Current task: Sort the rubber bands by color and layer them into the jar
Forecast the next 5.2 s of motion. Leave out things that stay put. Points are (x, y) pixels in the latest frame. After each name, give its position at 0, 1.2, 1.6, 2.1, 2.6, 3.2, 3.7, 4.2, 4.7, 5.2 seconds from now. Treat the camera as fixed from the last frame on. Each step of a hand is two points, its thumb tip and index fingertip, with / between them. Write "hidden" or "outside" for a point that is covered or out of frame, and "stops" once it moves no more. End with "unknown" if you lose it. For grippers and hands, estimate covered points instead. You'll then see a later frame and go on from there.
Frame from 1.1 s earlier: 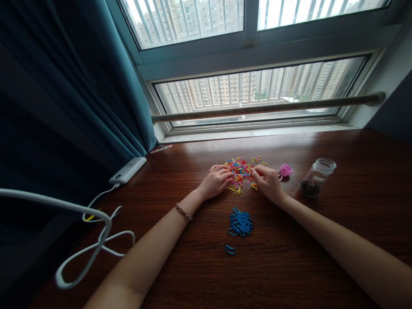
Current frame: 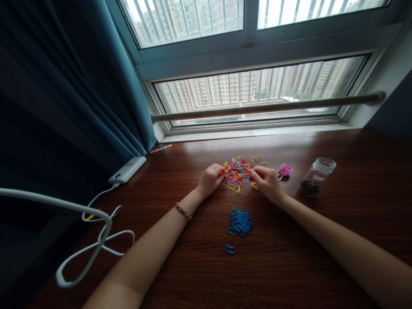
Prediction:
left hand: (225, 174)/(226, 174) (232, 180)/(235, 181) (226, 180)/(234, 179) (228, 178)/(230, 177) (228, 177)/(227, 178) (226, 175)/(226, 176) (226, 175)/(226, 173) (224, 171)/(224, 172) (241, 193)/(241, 191) (248, 217)/(248, 217)
right hand: (250, 170)/(251, 181) (248, 178)/(244, 181) (247, 178)/(243, 182) (251, 172)/(248, 174) (252, 173)/(248, 174) (252, 172)/(251, 173) (252, 171)/(249, 172) (236, 198)/(233, 200) (261, 173)/(258, 174) (263, 175)/(262, 176)

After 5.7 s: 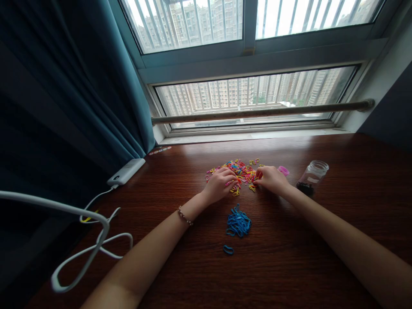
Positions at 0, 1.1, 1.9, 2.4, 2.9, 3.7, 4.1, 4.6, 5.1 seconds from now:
pile of multicolored rubber bands: (239, 174) (238, 174) (235, 175) (235, 175) (235, 175) (230, 175) stops
left hand: (238, 184)/(240, 184) (235, 183)/(235, 173) (219, 169)/(218, 164) (216, 166)/(216, 166) (216, 165)/(214, 167) (241, 200)/(240, 200) (215, 165)/(218, 170) stops
right hand: (255, 181)/(258, 179) (253, 172)/(253, 173) (254, 171)/(252, 171) (252, 172)/(250, 172) (234, 219)/(231, 216) (233, 165)/(226, 163) (239, 171)/(231, 172) (246, 165)/(236, 163) (242, 168)/(235, 166)

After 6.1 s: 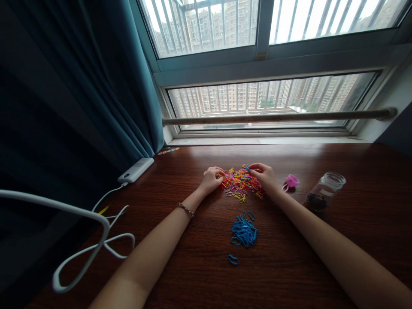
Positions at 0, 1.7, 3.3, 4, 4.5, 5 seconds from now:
blue rubber band: (248, 168) (245, 214) hidden hidden hidden hidden
left hand: (223, 176)/(225, 176) (223, 172)/(219, 174) (221, 171)/(222, 168) (223, 172)/(222, 172) (221, 170)/(224, 166) (222, 172)/(223, 168)
right hand: (248, 170)/(249, 169) (248, 212)/(242, 211) unknown

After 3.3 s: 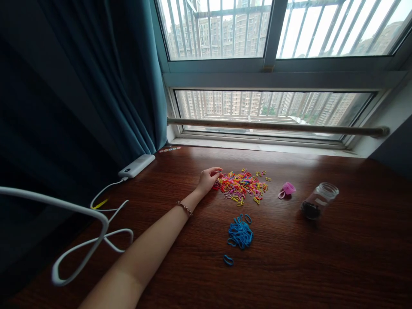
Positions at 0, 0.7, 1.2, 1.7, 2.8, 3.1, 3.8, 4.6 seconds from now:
left hand: (222, 173)/(223, 170) (224, 174)/(222, 174) (222, 173)/(225, 169) (222, 175)/(224, 171) (219, 169)/(220, 169) (230, 176)/(229, 175) (237, 184)/(237, 186) (232, 184)/(233, 183)

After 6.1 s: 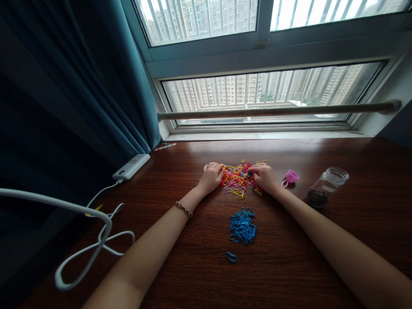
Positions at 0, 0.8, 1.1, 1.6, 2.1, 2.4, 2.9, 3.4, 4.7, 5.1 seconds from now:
blue rubber band: hidden (228, 167) (228, 167) (228, 168) (229, 170) (250, 210) hidden hidden hidden hidden
left hand: (225, 171)/(226, 168) (216, 166)/(217, 166) (216, 167)/(218, 160) (226, 169)/(230, 167) (230, 172)/(228, 168) (250, 210)/(250, 207) (230, 174)/(232, 172) (224, 169)/(227, 172) (236, 177)/(240, 173) (226, 169)/(227, 164)
right hand: (255, 172)/(246, 173) (252, 163)/(249, 163) (246, 169)/(245, 164) (245, 213)/(234, 212) (258, 166)/(253, 165) (255, 171)/(247, 171) (258, 169)/(248, 167) (260, 166)/(251, 163) (258, 171)/(251, 172) (261, 169)/(257, 172)

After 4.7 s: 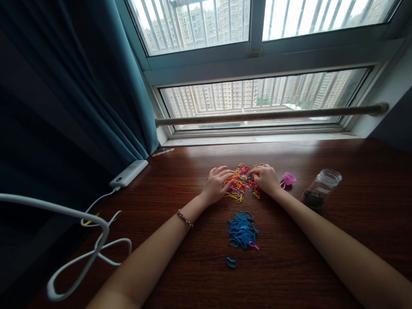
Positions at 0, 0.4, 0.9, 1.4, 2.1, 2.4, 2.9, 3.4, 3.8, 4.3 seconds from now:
left hand: (234, 182)/(237, 177) (223, 174)/(224, 169) (226, 177)/(228, 177) (219, 174)/(221, 172) (220, 174)/(220, 172) (228, 179)/(229, 179) (230, 181)/(231, 182) (230, 181)/(231, 181) (230, 181)/(231, 182) (236, 188)/(237, 189)
right hand: (255, 174)/(248, 175) (258, 172)/(254, 176) (256, 175)/(250, 175) (255, 175)/(248, 176) (258, 171)/(247, 166) (257, 171)/(247, 165) (256, 170)/(248, 163) (252, 167)/(249, 163) (255, 166)/(252, 162) (252, 173)/(250, 171)

